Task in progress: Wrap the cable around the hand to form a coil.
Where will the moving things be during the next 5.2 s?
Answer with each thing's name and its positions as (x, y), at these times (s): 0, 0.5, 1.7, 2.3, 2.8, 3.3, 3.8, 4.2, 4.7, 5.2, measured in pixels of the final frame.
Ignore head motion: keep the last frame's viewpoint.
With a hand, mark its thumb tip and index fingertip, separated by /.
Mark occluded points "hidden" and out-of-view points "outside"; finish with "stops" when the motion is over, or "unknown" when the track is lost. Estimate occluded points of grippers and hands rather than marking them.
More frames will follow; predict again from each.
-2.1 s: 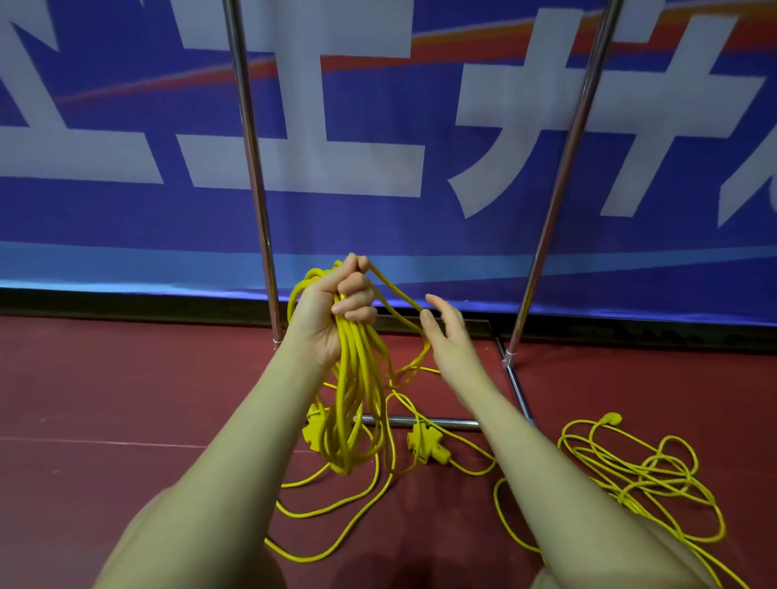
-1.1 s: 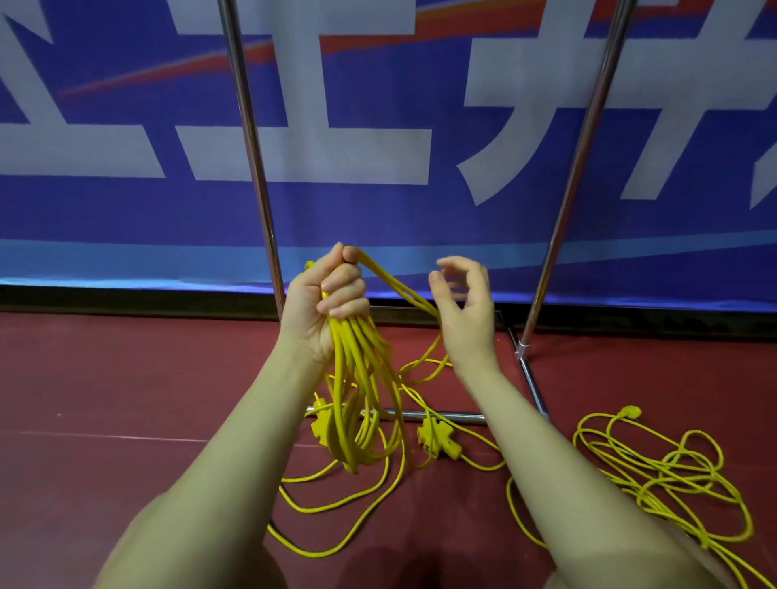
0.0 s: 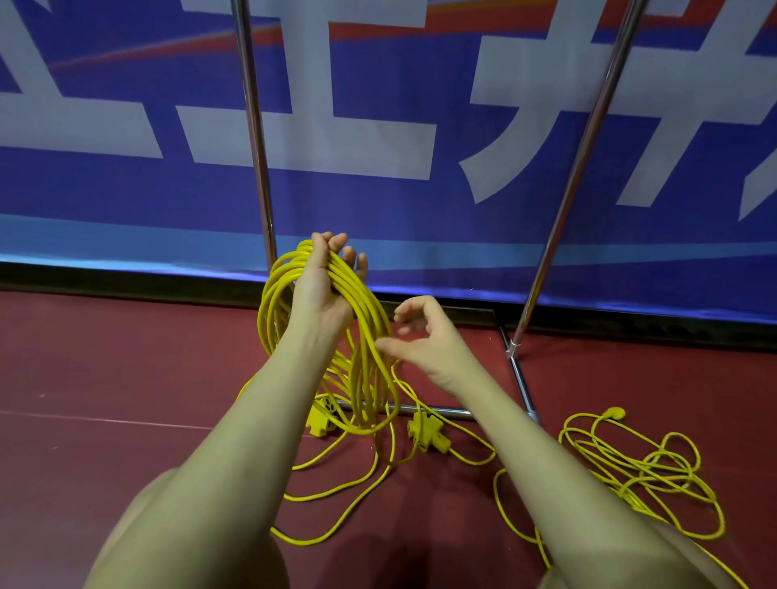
yellow extension cord: (364, 328) (364, 325) (343, 326) (347, 325) (339, 329) (324, 333) (345, 349) (391, 378) (392, 339) (358, 330)
left hand: (321, 232)/(335, 235) (317, 228)/(327, 236) (297, 217)/(309, 223) (307, 217)/(318, 225) (291, 229)/(301, 233) (309, 236)/(312, 242) (383, 309)/(387, 322) (431, 362)/(446, 357) (413, 292)/(422, 283) (357, 254)/(370, 247)
right hand: (374, 345)/(394, 318) (403, 355)/(409, 361) (413, 363)/(412, 368) (436, 330)/(440, 331) (405, 350)/(369, 396) (433, 357)/(433, 372) (454, 289)/(450, 275) (492, 250)/(468, 246) (473, 261)/(458, 256) (441, 285)/(426, 291)

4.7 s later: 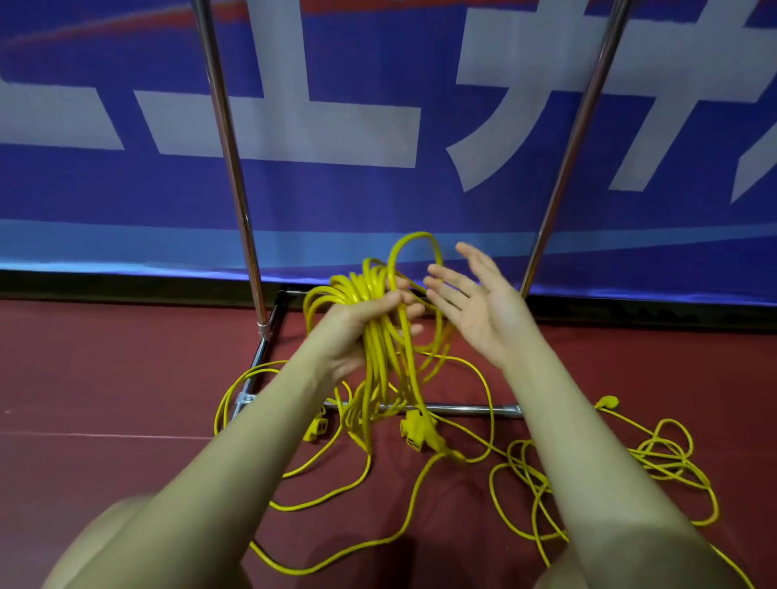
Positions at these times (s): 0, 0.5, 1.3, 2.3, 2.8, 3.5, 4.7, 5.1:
yellow extension cord: (380, 346) (343, 337) (331, 358) (360, 348) (342, 343) (355, 338) (339, 337) (341, 349)
left hand: (401, 294)/(410, 283) (339, 253)/(353, 246) (361, 282)/(378, 281) (379, 286)/(387, 285) (346, 269)/(365, 266) (337, 247)/(341, 254) (328, 243)/(340, 243) (382, 312)/(389, 326)
right hand: (465, 257)/(449, 251) (432, 285)/(416, 292) (453, 312)/(450, 306) (432, 300)/(419, 303) (392, 303)/(393, 309) (381, 325)/(380, 331) (431, 345)/(432, 361) (459, 263)/(443, 271)

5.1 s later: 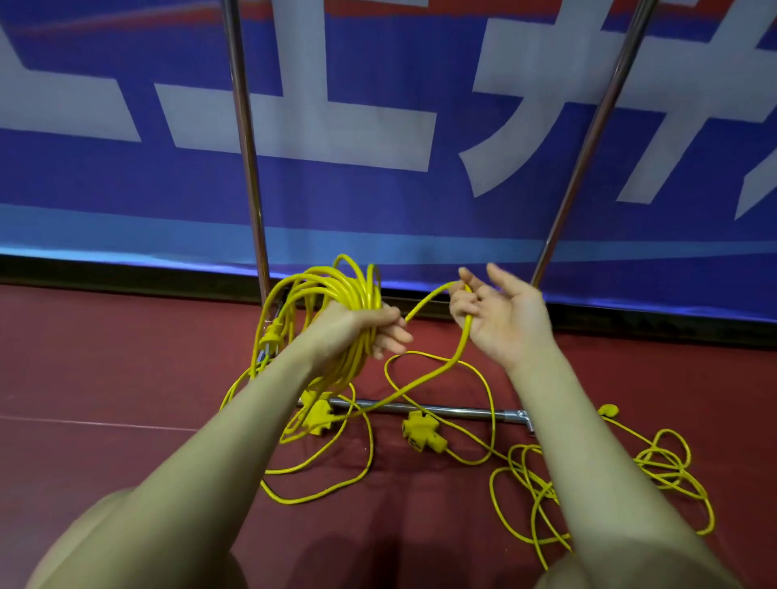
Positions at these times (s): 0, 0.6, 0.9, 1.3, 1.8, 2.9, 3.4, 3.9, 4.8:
yellow extension cord: (356, 346) (403, 352) (384, 330) (359, 334) (380, 363) (367, 340) (351, 344) (388, 370) (348, 341)
left hand: (397, 311)/(404, 325) (439, 317)/(450, 309) (384, 252)/(382, 242) (359, 261)/(366, 242) (419, 345)/(437, 342) (379, 271)/(397, 260) (378, 282)/(389, 293) (429, 337)/(445, 348) (361, 260)/(378, 265)
right hand: (476, 267)/(459, 274) (501, 252)/(479, 260) (428, 299)/(406, 313) (449, 271)/(436, 275) (496, 258)/(497, 259) (429, 295)/(425, 295) (448, 292)/(442, 285) (445, 283)/(430, 269) (388, 357)/(394, 344)

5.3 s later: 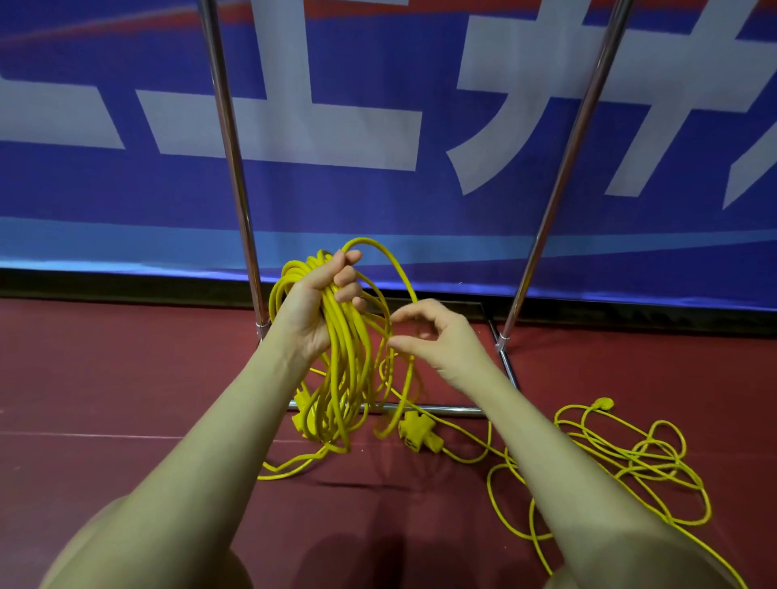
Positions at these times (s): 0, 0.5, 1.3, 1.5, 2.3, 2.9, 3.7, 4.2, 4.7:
yellow extension cord: (342, 340) (336, 340) (346, 347) (344, 350) (357, 351) (338, 360) (314, 336) (330, 291) (320, 290)
left hand: (358, 252)/(363, 256) (341, 246)/(351, 248) (374, 304)/(383, 299) (373, 294)/(378, 295) (372, 281)/(382, 278) (361, 280)/(378, 290) (322, 219)/(347, 236) (331, 65)/(374, 91) (323, 66)/(362, 94)
right hand: (385, 341)/(392, 319) (409, 334)/(411, 334) (429, 305)/(427, 301) (409, 328)/(409, 320) (405, 308)/(408, 314) (434, 295)/(425, 297) (500, 244)/(473, 248) (608, 213)/(576, 224) (575, 217)/(532, 245)

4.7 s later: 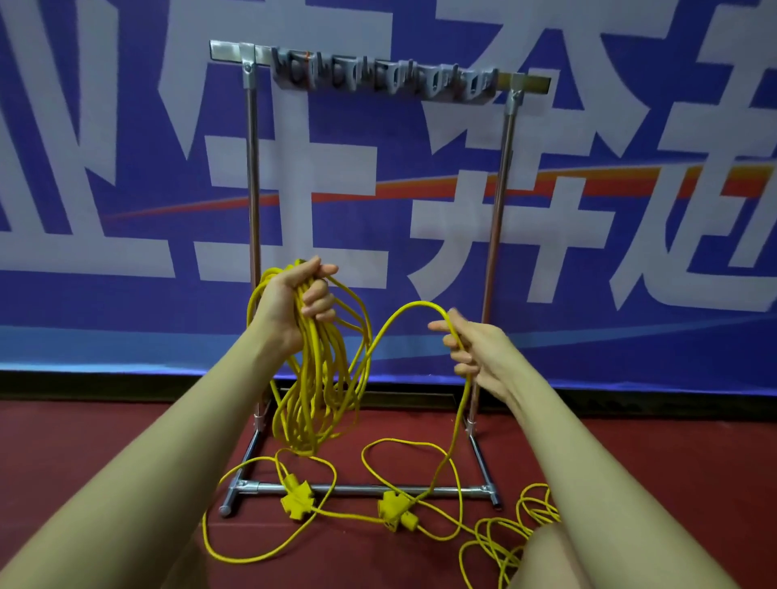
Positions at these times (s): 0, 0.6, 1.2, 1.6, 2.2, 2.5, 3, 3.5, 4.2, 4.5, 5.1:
yellow extension cord: (316, 352) (307, 359) (303, 367) (310, 366) (311, 365) (308, 373) (310, 377) (324, 378) stops
left hand: (321, 259)/(336, 271) (311, 290)/(317, 300) (306, 294)/(311, 303) (310, 291)/(316, 301) (296, 284)/(303, 293) (305, 295)/(312, 304) (332, 319)/(342, 326) (349, 328)/(359, 330) (347, 304)/(350, 307) (362, 326)/(361, 326) (350, 323)/(352, 329)
right hand: (445, 315)/(429, 330) (392, 374)/(388, 374) (407, 334)/(394, 347) (394, 359)/(386, 376) (420, 366)/(423, 367) (438, 338)/(440, 337) (431, 311)/(427, 309) (426, 315)/(413, 313) (400, 337)/(402, 337) (408, 321)/(397, 328) (405, 329)/(417, 328)

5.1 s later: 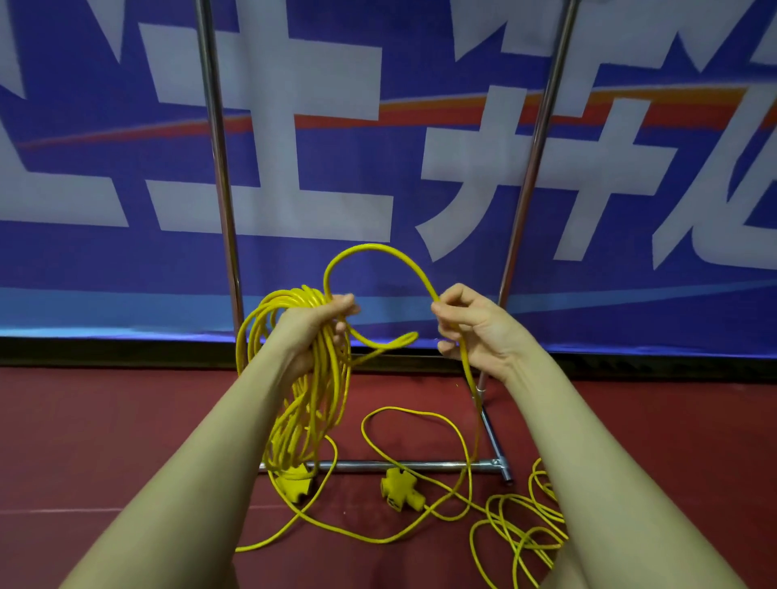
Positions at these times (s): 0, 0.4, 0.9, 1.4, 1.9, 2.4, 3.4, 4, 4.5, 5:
yellow extension cord: (325, 370) (325, 371) (318, 367) (313, 369) (318, 365) (326, 352) (351, 381) (345, 372) (333, 368) (332, 366)
left hand: (352, 297)/(354, 304) (355, 294)/(360, 304) (345, 289)/(360, 303) (338, 284)/(349, 301) (314, 265)/(331, 278) (308, 250)/(327, 261) (391, 324)/(406, 341) (376, 295)/(388, 303) (364, 291)/(378, 294) (355, 283)/(372, 286)
right hand: (429, 308)/(447, 308) (460, 274)/(435, 299) (437, 338)/(431, 351) (412, 335)/(417, 365) (438, 343)/(435, 352) (380, 360)/(382, 379) (414, 321)/(412, 329) (430, 340)/(431, 345) (427, 339)/(421, 328) (414, 311)/(402, 331)

